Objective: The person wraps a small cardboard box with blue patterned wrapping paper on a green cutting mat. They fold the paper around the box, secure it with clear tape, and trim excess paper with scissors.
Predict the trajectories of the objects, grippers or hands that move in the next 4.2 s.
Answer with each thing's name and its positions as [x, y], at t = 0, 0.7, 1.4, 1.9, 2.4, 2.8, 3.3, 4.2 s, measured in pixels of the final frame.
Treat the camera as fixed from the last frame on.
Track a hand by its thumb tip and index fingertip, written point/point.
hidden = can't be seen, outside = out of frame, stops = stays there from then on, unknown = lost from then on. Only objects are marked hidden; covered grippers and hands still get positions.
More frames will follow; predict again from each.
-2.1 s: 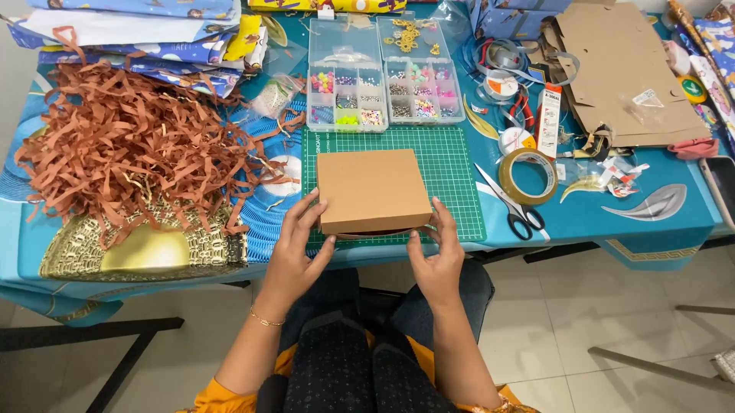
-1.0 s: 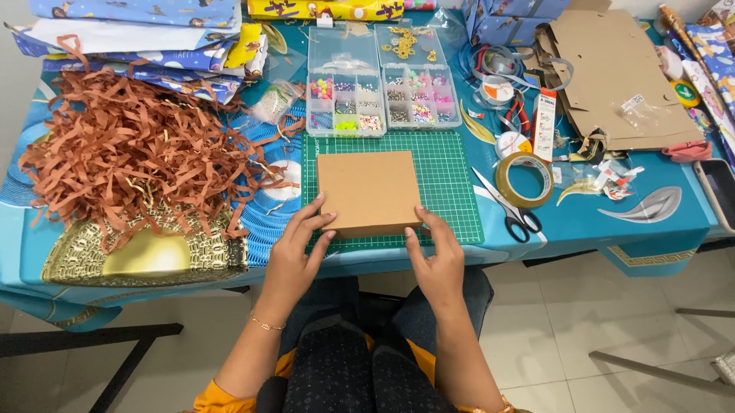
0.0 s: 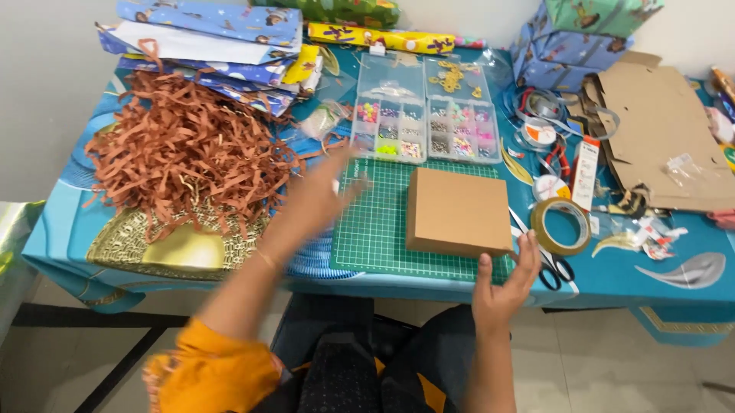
small brown cardboard box: [458, 212] [457, 208] [666, 254] [528, 224] [477, 239] [464, 234] [435, 196] [432, 205]
light blue wrapping paper sheet with cartoon figures: [209, 30] [207, 2] [422, 247] [418, 256] [404, 221] [402, 215] [414, 241] [414, 247]
left hand: [368, 182]/[362, 149] outside [411, 297]/[427, 289] [383, 240]/[406, 212] [401, 118]/[415, 93] [397, 147]/[405, 133] [393, 171]/[398, 137] [385, 272]/[393, 263]
right hand: [486, 253]/[525, 233] [460, 256]/[497, 232] [640, 308]/[706, 328] [532, 278]/[577, 266] [497, 297]/[526, 273] [482, 278]/[504, 252] [455, 240]/[473, 211] [479, 311]/[470, 291]

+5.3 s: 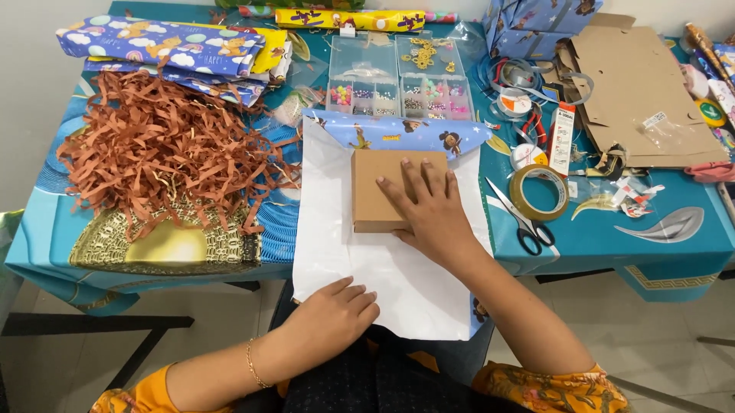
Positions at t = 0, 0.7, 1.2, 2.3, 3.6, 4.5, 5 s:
small brown cardboard box: [395, 190] [403, 191] [403, 191] [408, 196] [404, 194] [402, 212] [409, 212]
light blue wrapping paper sheet with cartoon figures: [390, 239] [392, 236] [392, 238] [394, 236] [392, 253] stops
left hand: [358, 314]/[370, 308] [336, 108]/[342, 99] [327, 118]/[333, 106] [377, 224]/[381, 179] [379, 350]/[400, 293] [382, 219]/[370, 193] [376, 213]/[381, 200]
right hand: [394, 231]/[382, 180] [464, 122]/[468, 106] [513, 121]/[500, 112] [439, 238]/[470, 197] [423, 244]/[459, 183] [423, 219]/[431, 195] [449, 228]/[468, 173]

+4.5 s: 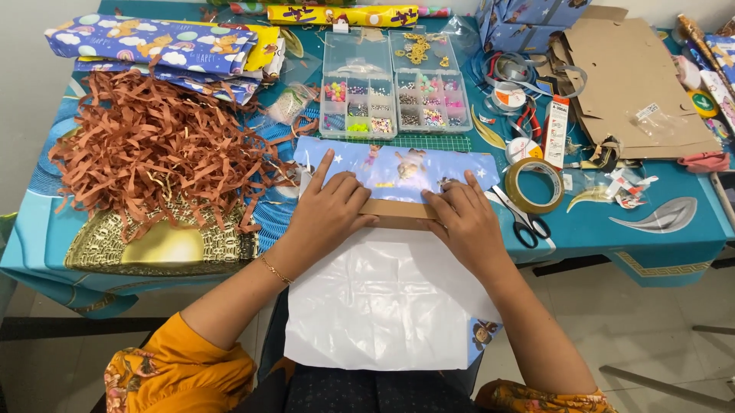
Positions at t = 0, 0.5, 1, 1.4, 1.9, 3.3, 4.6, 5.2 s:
small brown cardboard box: [399, 210] [406, 210] [406, 212] [409, 211] hidden [401, 181] [408, 226] [402, 225]
light blue wrapping paper sheet with cartoon figures: [393, 252] [394, 251] [391, 251] [394, 236] [398, 184] [401, 246] [398, 249] [393, 242]
left hand: [379, 217]/[366, 192] [373, 211]/[378, 198] [364, 205]/[378, 198] [378, 222]/[378, 199] [366, 176]/[351, 177] [357, 122]/[364, 118] [378, 218]/[377, 210] [370, 220]/[373, 213]
right hand: [420, 216]/[427, 192] [446, 225]/[464, 170] [455, 300]/[459, 271] [464, 293]/[461, 293] [455, 142]/[451, 134] [426, 226]/[424, 167] [453, 216]/[458, 206] [434, 213]/[433, 204]

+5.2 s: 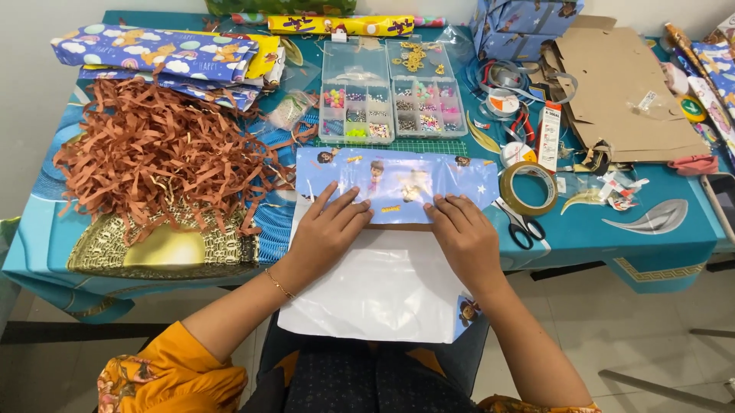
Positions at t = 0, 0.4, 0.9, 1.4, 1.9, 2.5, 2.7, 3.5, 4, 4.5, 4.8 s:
light blue wrapping paper sheet with cartoon figures: [390, 243] [390, 243] [388, 239] [392, 204] [392, 198] [387, 196] stops
left hand: [368, 222]/[371, 215] [367, 226]/[372, 214] [369, 231]/[363, 224] [367, 225]/[372, 218] [347, 189]/[356, 197] [343, 153]/[355, 153] [301, 124]/[305, 152] [322, 202]/[317, 179] [296, 190]/[295, 211] [307, 200]/[286, 230] [293, 191]/[277, 190]
right hand: [431, 215]/[429, 206] [426, 233]/[429, 206] [462, 310]/[453, 307] [473, 197]/[473, 191] [443, 174]/[449, 162] [403, 168]/[412, 168] [401, 165]/[410, 166] [402, 166]/[409, 167] [402, 166]/[408, 166] [402, 168]/[406, 156] [400, 167]/[402, 156]

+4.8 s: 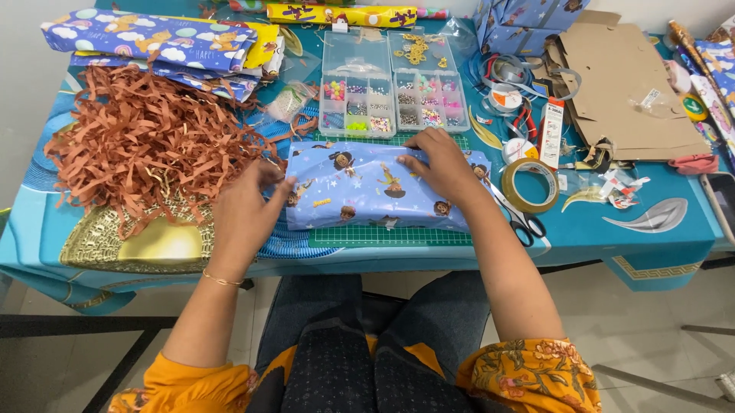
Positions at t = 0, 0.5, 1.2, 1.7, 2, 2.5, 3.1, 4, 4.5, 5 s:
light blue wrapping paper sheet with cartoon figures: [388, 187] [388, 185] [393, 185] [393, 183] [393, 182] [391, 183] [394, 176] [396, 182] [398, 184] [404, 188]
roll of clear yellowish tape: [531, 186] [531, 186] [531, 186] [531, 186] [531, 186] [535, 186] [557, 185] [544, 238] [552, 240] [537, 257]
left hand: [293, 181]/[277, 179] [387, 194]/[371, 159] [407, 184]/[387, 143] [391, 167]/[386, 141] [425, 224]/[417, 189] [427, 247]/[417, 185] [444, 217]/[417, 176] [447, 246]/[440, 206] [448, 245]/[443, 205] [461, 268]/[470, 244]
right hand: [402, 158]/[404, 148] [404, 158]/[408, 148] [409, 151]/[419, 152] [402, 213]/[411, 195] [411, 225]/[417, 195] [517, 209]/[524, 194] [549, 214]/[548, 203] [532, 280]/[536, 266] [540, 282]/[544, 268] [524, 303]/[529, 287]

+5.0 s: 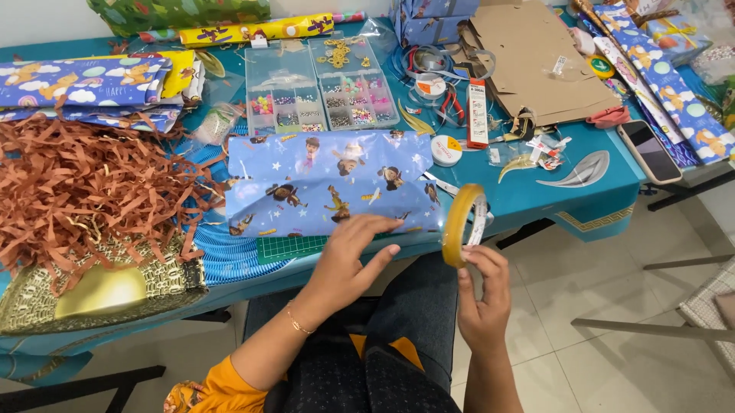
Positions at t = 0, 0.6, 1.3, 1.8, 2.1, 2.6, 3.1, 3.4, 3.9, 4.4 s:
light blue wrapping paper sheet with cartoon figures: [332, 185] [331, 225] stops
roll of clear yellowish tape: [464, 225] [440, 300] [411, 322] [346, 258] [376, 235] [360, 220] [357, 227] [360, 238] [364, 245] [355, 245]
black-handled scissors: [446, 187] [446, 187] [455, 190] [476, 185] [507, 196] [473, 187] [442, 183] [439, 200] [450, 218] [465, 211]
left hand: [396, 249]/[402, 225] [434, 355]/[433, 354] [402, 304]/[407, 301] [363, 135]/[392, 149] [380, 105]/[403, 131] [382, 118]/[387, 115] [378, 132]/[388, 120] [385, 142]/[396, 138] [392, 159]/[406, 139] [380, 142]/[394, 109]
right hand: [464, 271]/[465, 254] [434, 346]/[435, 333] [463, 211]/[463, 186] [478, 198]/[485, 183] [492, 211]/[483, 167] [456, 203]/[440, 147] [457, 221]/[435, 162] [461, 232]/[435, 181] [470, 242]/[446, 201] [501, 223]/[477, 200]

